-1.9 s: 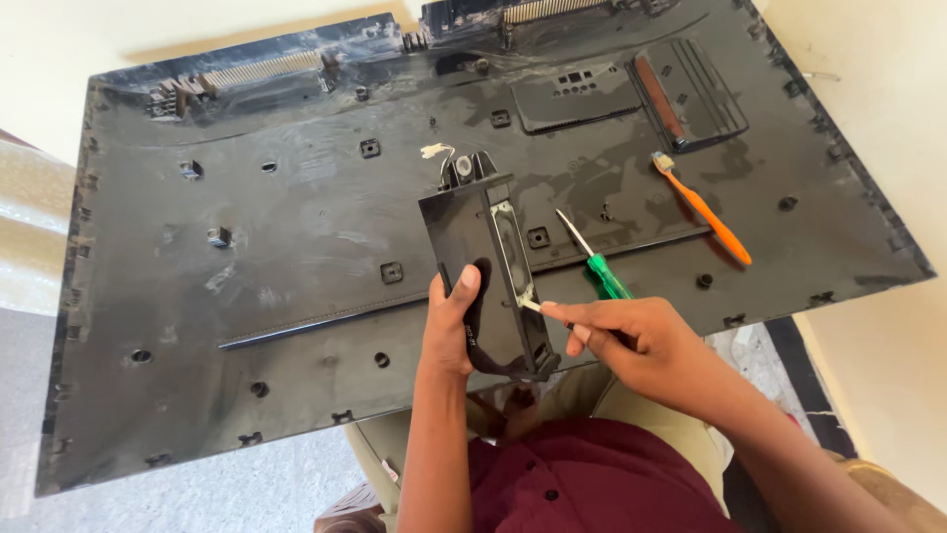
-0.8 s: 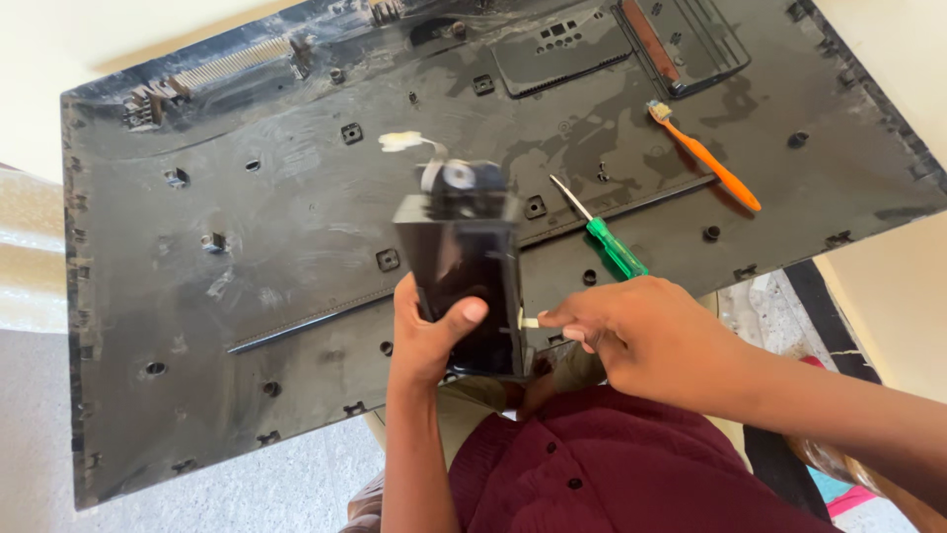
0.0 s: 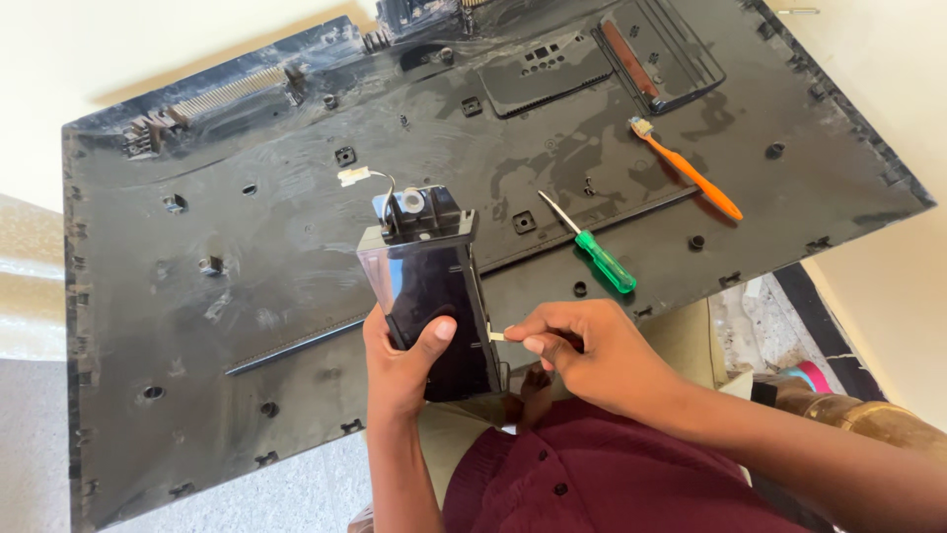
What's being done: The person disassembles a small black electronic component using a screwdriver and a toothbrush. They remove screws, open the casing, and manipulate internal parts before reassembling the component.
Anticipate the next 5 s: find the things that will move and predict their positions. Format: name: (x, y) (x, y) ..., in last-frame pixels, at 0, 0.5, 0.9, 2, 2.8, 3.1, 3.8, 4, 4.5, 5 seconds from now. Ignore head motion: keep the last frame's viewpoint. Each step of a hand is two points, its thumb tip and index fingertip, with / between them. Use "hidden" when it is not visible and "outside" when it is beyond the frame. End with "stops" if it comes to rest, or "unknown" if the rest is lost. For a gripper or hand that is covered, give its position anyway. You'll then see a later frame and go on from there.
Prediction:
black speaker box: (432, 296) (458, 308) (448, 321) (427, 330) (451, 331) (453, 333) (428, 374) (449, 379) (423, 366) (412, 366)
flat screwdriver with red and black handle: (545, 339) (550, 345) (543, 354) (530, 356) (562, 391) (567, 405) (547, 423) (560, 425) (542, 413) (537, 409)
left hand: (449, 324)/(435, 296) (475, 341)/(461, 304) (460, 345)/(446, 312) (411, 344)/(414, 307) (419, 350)/(439, 296) (428, 361)/(437, 298) (454, 440)/(428, 341) (473, 441)/(437, 353) (464, 423)/(441, 362) (446, 422)/(425, 359)
right hand: (535, 343)/(512, 340) (554, 346)/(527, 342) (549, 356)/(522, 354) (519, 355)/(494, 342) (588, 420)/(524, 370) (583, 433)/(524, 388) (623, 445)/(526, 421) (632, 446)/(538, 421) (610, 430)/(527, 409) (591, 427)/(524, 403)

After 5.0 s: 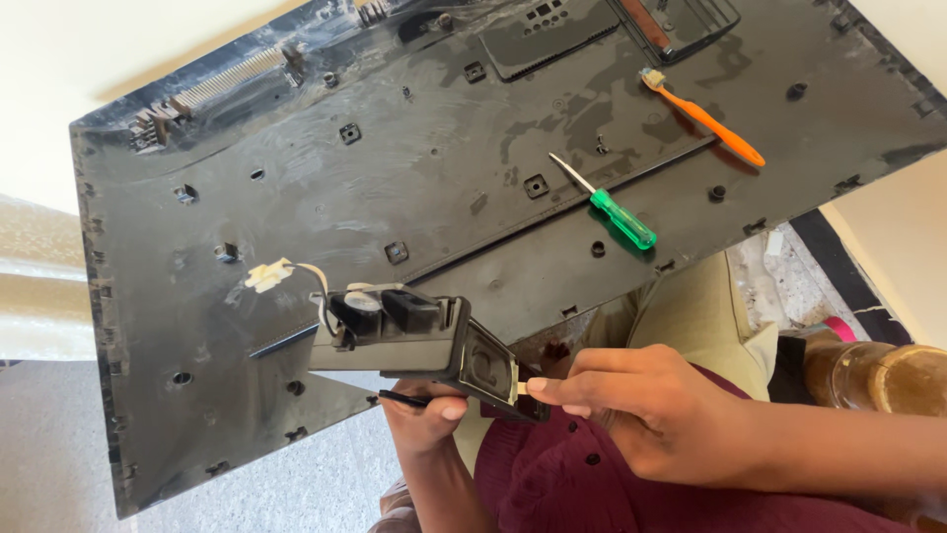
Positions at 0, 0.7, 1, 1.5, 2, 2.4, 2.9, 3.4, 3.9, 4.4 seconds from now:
black speaker box: (422, 352) (466, 322) (479, 323) (503, 324) (493, 394) (496, 389) (483, 374) (422, 265) (418, 263) (385, 277)
flat screwdriver with red and black handle: (550, 392) (578, 380) (576, 271) (571, 237) (534, 328) (535, 329) (519, 308) (478, 190) (486, 193) (512, 189)
left hand: (458, 407)/(434, 344) (478, 364)/(466, 302) (440, 333)/(470, 291) (475, 335)/(491, 287) (493, 435)/(487, 373) (495, 430)/(493, 371) (478, 411)/(501, 348) (411, 239)/(429, 233) (412, 235)/(435, 237) (361, 257)/(393, 242)
right hand: (608, 408)/(536, 388) (616, 398)/(556, 378) (645, 293)/(601, 264) (632, 275)/(551, 223) (597, 317)/(552, 280) (607, 310)/(561, 286) (585, 292)/(543, 276) (543, 201)/(499, 186) (537, 193)/(499, 185) (526, 197)/(515, 185)

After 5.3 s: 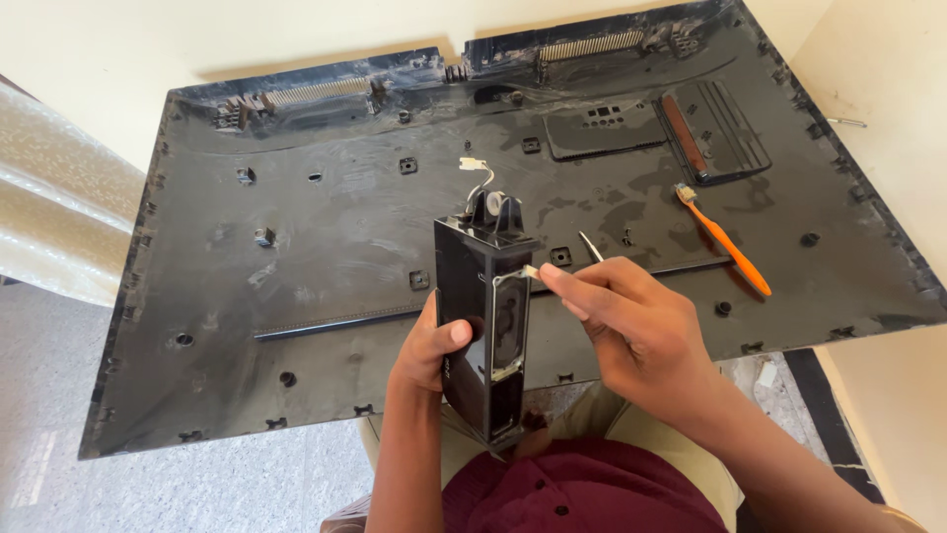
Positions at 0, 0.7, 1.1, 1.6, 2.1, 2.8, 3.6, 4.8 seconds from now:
black speaker box: (484, 323) (488, 329) (468, 312) (462, 296) (469, 337) (436, 341) (456, 352) (418, 328)
flat screwdriver with red and black handle: (550, 281) (553, 297) (562, 336) (572, 372) (589, 399) (591, 396) (584, 402) (546, 367)
left hand: (463, 329)/(496, 274) (468, 346)/(491, 276) (455, 326)/(475, 277) (468, 350)/(461, 270) (491, 413)/(471, 304) (476, 409)/(441, 287) (477, 412)/(453, 334) (471, 376)/(437, 320)
right hand: (605, 317)/(548, 268) (608, 328)/(554, 284) (581, 334)/(541, 312) (604, 402)/(542, 345) (605, 413)/(553, 381) (626, 424)/(549, 374) (592, 416)/(550, 397) (551, 381)/(518, 371)

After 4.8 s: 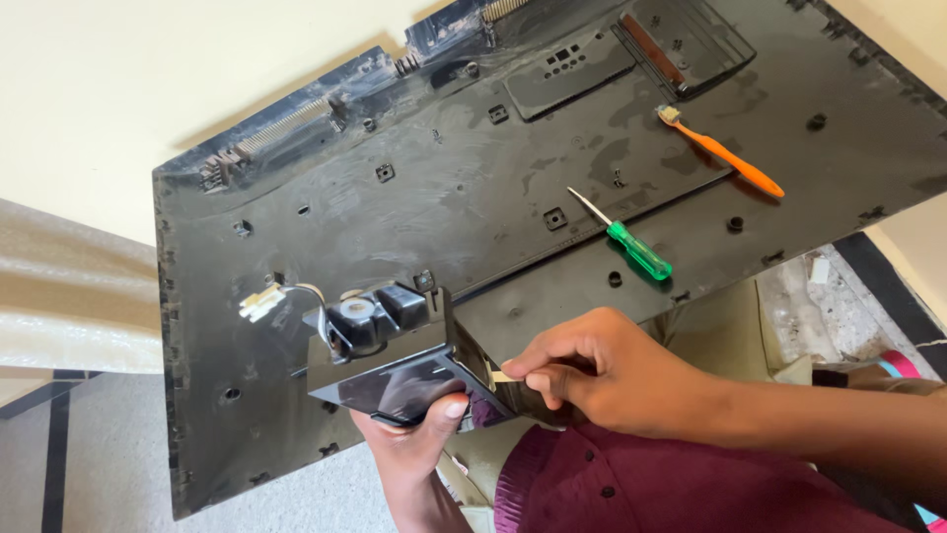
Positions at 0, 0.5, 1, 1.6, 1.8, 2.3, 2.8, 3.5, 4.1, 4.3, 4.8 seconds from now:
black speaker box: (400, 363) (401, 347) (403, 337) (436, 330) (458, 334) (454, 352) (461, 396) (461, 394) (491, 433) (502, 431) (515, 435)
flat screwdriver with red and black handle: (540, 369) (523, 361) (541, 366) (530, 299) (525, 277) (524, 341) (537, 328) (516, 329) (530, 365) (545, 368) (545, 370)
left hand: (461, 401)/(420, 346) (395, 389)/(381, 322) (367, 366)/(394, 311) (370, 328)/(422, 281) (391, 311)/(442, 285) (413, 322)/(453, 318) (419, 414)/(460, 340) (488, 420)/(468, 364) (513, 453)/(499, 405) (525, 458)/(513, 405) (535, 463)/(526, 416)
right hand: (548, 382)/(513, 380) (518, 368)/(489, 360) (561, 375)/(516, 346) (491, 327)/(460, 268) (479, 312)/(445, 257) (507, 340)/(496, 313) (554, 353)/(504, 294) (585, 368)/(532, 319) (575, 380)/(547, 348) (585, 372)/(562, 348) (586, 364)/(561, 346)

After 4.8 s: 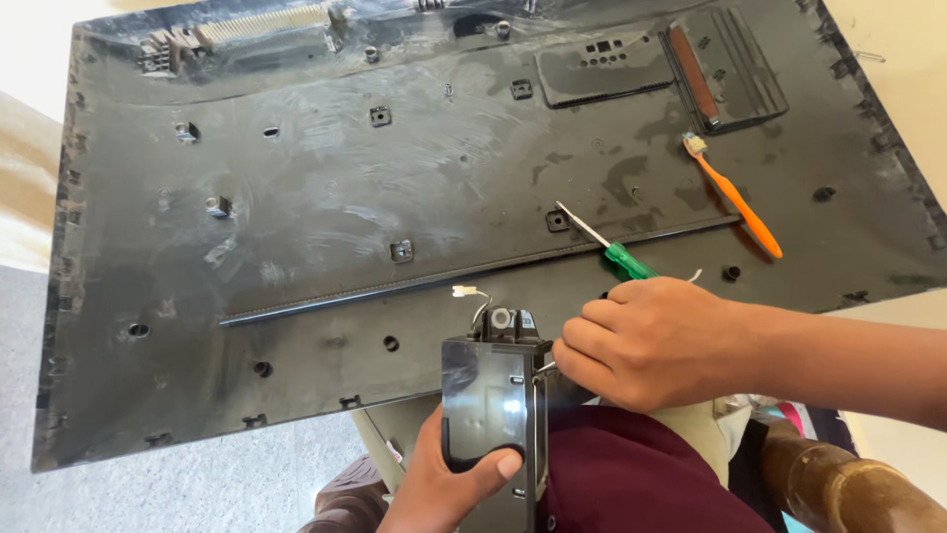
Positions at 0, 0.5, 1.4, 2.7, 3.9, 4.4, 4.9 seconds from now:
black speaker box: (494, 422) (505, 421) (539, 425) (539, 413) (557, 334) (525, 345) (554, 414)
flat screwdriver with red and black handle: (550, 366) (561, 367) (610, 400) (634, 391) (667, 411) (644, 409) (630, 358)
left hand: (516, 456)/(505, 402) (518, 455)/(512, 395) (535, 461)/(549, 394) (568, 427)/(528, 392) (548, 353)/(546, 300) (521, 379)/(526, 331) (514, 381)/(481, 319)
right hand: (595, 366)/(574, 343) (605, 366)/(581, 346) (666, 379)/(633, 368) (597, 405)/(578, 358) (712, 460)/(667, 411) (734, 474)/(680, 416) (592, 377)/(616, 373)

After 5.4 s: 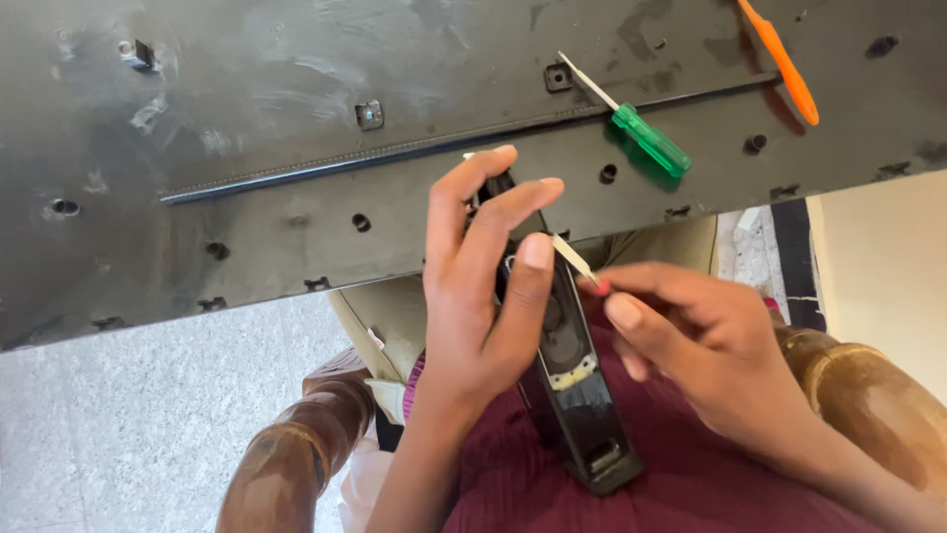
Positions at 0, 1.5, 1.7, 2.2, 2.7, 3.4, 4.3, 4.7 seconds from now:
black speaker box: (565, 355) (550, 352) (547, 347) (556, 390) (564, 386) (584, 400) (573, 368) (571, 359)
flat screwdriver with red and black handle: (596, 283) (658, 408) (650, 408) (614, 372) (605, 359) (627, 371) (629, 357) (643, 336)
left hand: (535, 246)/(536, 207) (559, 266)/(512, 210) (567, 275)/(525, 226) (539, 246)/(512, 226) (500, 246)/(476, 233) (548, 261)/(518, 241) (505, 253)/(488, 240) (513, 218)/(504, 223)
right hand: (622, 321)/(597, 299) (743, 457)/(690, 396) (737, 450)/(674, 390) (705, 404)/(628, 335) (667, 386)/(615, 344) (713, 397)/(647, 347) (628, 372)/(620, 333) (597, 381)/(602, 273)

